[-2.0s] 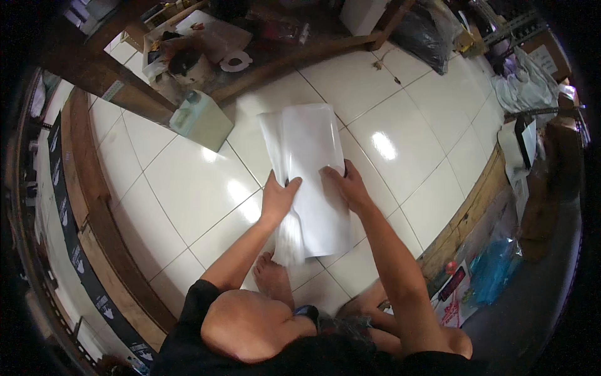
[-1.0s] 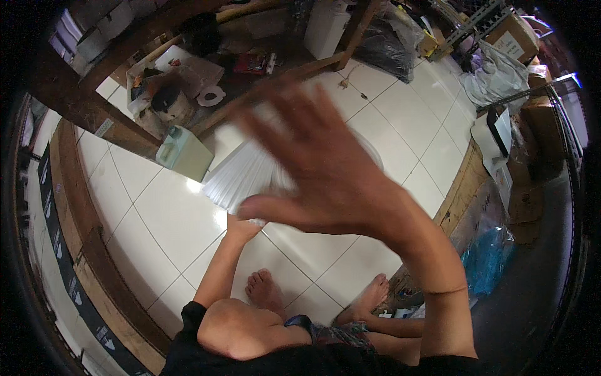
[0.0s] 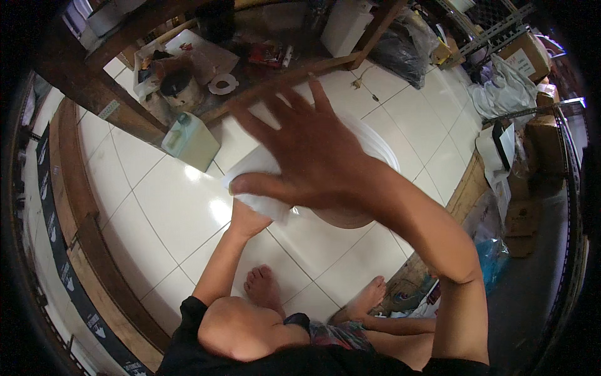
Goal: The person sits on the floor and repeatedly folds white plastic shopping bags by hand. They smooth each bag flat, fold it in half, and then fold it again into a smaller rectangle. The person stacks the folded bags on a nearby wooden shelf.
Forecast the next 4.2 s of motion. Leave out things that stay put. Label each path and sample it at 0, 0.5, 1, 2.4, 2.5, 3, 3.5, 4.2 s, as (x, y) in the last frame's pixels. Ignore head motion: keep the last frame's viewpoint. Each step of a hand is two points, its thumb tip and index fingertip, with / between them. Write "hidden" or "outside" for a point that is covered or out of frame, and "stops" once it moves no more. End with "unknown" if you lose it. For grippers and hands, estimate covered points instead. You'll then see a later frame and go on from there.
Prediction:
stack of white printed plastic bags: (315, 169) (290, 169) (300, 166) (314, 149) (311, 157) (302, 203) (306, 200) (317, 199)
left hand: (289, 204)/(279, 183) (285, 203)/(280, 181) (289, 201)/(284, 180) (282, 175)/(281, 179) (266, 163)/(266, 167) (252, 190)/(254, 196) (252, 189)/(252, 194) (249, 199)/(245, 201)
right hand: (233, 188)/(238, 87) (285, 224)/(288, 103) (305, 204)/(325, 99) (347, 193)/(354, 185) (367, 185)/(373, 174) (350, 187)/(362, 167) (335, 217)/(325, 204) (382, 178)/(384, 180)

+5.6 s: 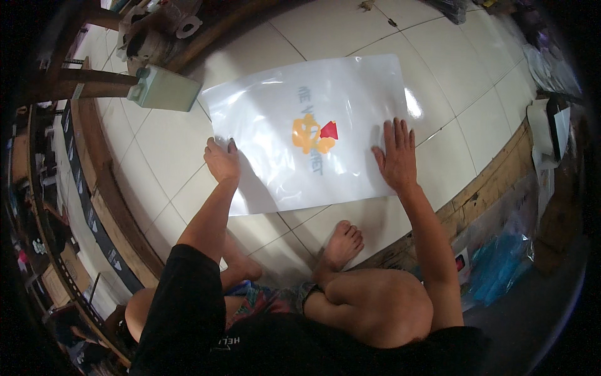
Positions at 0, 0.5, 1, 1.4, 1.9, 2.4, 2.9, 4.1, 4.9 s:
left hand: (231, 141)/(215, 141) (231, 145)/(220, 148) (381, 177)/(372, 145) (314, 181)/(295, 154) (290, 181)/(266, 158) (287, 182)/(265, 161) (350, 98)/(328, 72) (239, 156)/(220, 157) (236, 141)/(220, 142)
right hand: (376, 148)/(390, 122) (365, 165)/(381, 133) (366, 165)/(379, 134) (367, 165)/(380, 134) (363, 121)/(376, 86) unknown

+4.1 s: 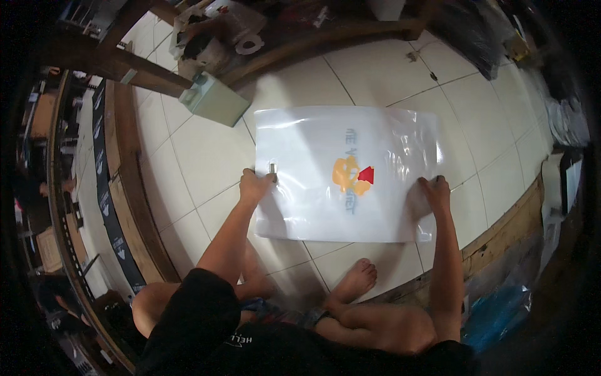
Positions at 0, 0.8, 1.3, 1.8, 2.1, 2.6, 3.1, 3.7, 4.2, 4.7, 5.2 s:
stack of white printed plastic bags: (346, 175) (346, 169) (346, 172) (338, 173) (320, 166) (328, 171) (329, 170) (332, 171) (365, 115) (359, 144) (358, 148)
left hand: (273, 176)/(252, 172) (273, 162)/(255, 159) (270, 162)/(268, 155) (264, 155)/(269, 158) (268, 157)/(270, 158) (272, 160)/(276, 164) (276, 160)/(282, 162) (289, 163)/(290, 169) (309, 170)/(308, 152) (313, 181)/(314, 167) (306, 179)/(309, 170)
right hand: (421, 180)/(435, 179) (421, 179)/(430, 171) (419, 178)/(429, 165) (394, 177)/(402, 165) (343, 180)/(355, 168) (375, 173)/(383, 149) (372, 165)/(386, 158) (366, 163)/(370, 159) (411, 175)/(425, 163) (384, 200)/(399, 186) (390, 197)/(406, 186)

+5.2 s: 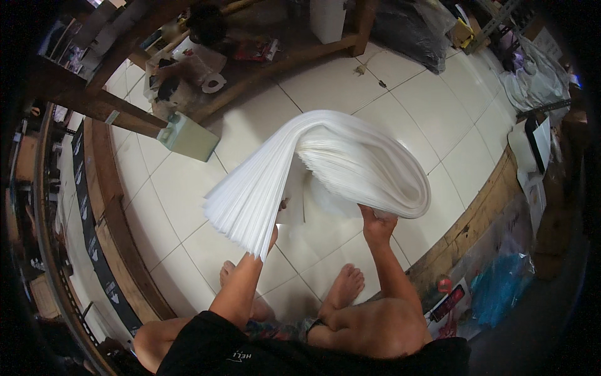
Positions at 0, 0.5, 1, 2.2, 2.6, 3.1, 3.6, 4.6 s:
stack of white printed plastic bags: (319, 164) (330, 143) (454, 178) hidden hidden hidden hidden hidden
left hand: (277, 201)/(278, 193) (278, 193)/(280, 188) (418, 221)/(418, 199) unknown
right hand: (358, 203)/(371, 190) (374, 186)/(388, 174) (449, 227)/(456, 222) unknown

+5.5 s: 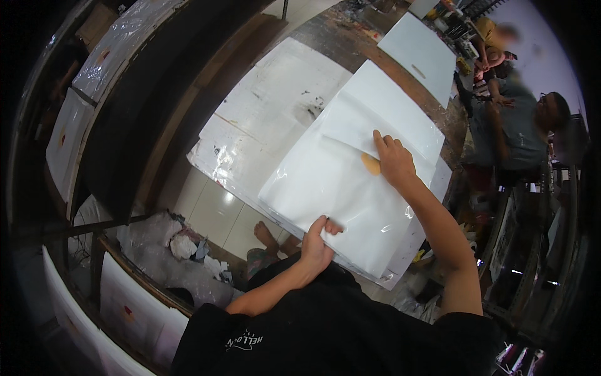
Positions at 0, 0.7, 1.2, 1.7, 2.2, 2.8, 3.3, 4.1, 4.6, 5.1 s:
stack of white printed plastic bags: (357, 174) (360, 167) (363, 172) (366, 168) (367, 168) (366, 168) (369, 170) (371, 170) (371, 169) (330, 138)
left hand: (325, 216)/(327, 224) (320, 218)/(322, 226) (324, 217)/(325, 222) (329, 214)/(331, 219) (330, 210)/(330, 215) (324, 213)/(326, 221) (316, 225)/(320, 215) (317, 135)/(308, 130) (326, 129)/(313, 126) (181, 252)/(175, 245)
right hand: (389, 157)/(380, 130) (400, 105)/(403, 97) (404, 104)/(404, 97) (403, 101)/(404, 88) (404, 101)/(406, 91) (399, 101)/(402, 88) (414, 107)/(422, 94) (413, 190)/(417, 191) (414, 180)/(420, 185) (253, 141)/(248, 126)

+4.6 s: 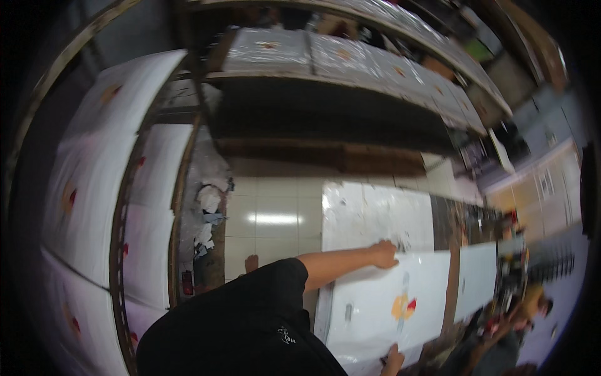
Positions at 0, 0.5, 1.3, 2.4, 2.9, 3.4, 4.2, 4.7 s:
stack of white printed plastic bags: (387, 308) (327, 206) stops
stack of white printed plastic bags: (117, 96) (117, 96) (142, 103) (139, 102) (130, 102) (136, 109) (164, 127) (167, 134)
left hand: (393, 262)/(387, 252) (251, 208)/(250, 200) (157, 140)/(144, 127) (159, 123)/(141, 116) (158, 123)/(140, 117) (199, 123)/(190, 123) (215, 139)/(208, 148) (219, 154)/(216, 161)
right hand: (394, 342)/(391, 351) (368, 222)/(373, 213) (149, 64)/(153, 51) (150, 73)/(148, 64) (148, 72)/(149, 69) (161, 59)/(153, 57) (120, 90)/(106, 91) (122, 98)/(108, 102)

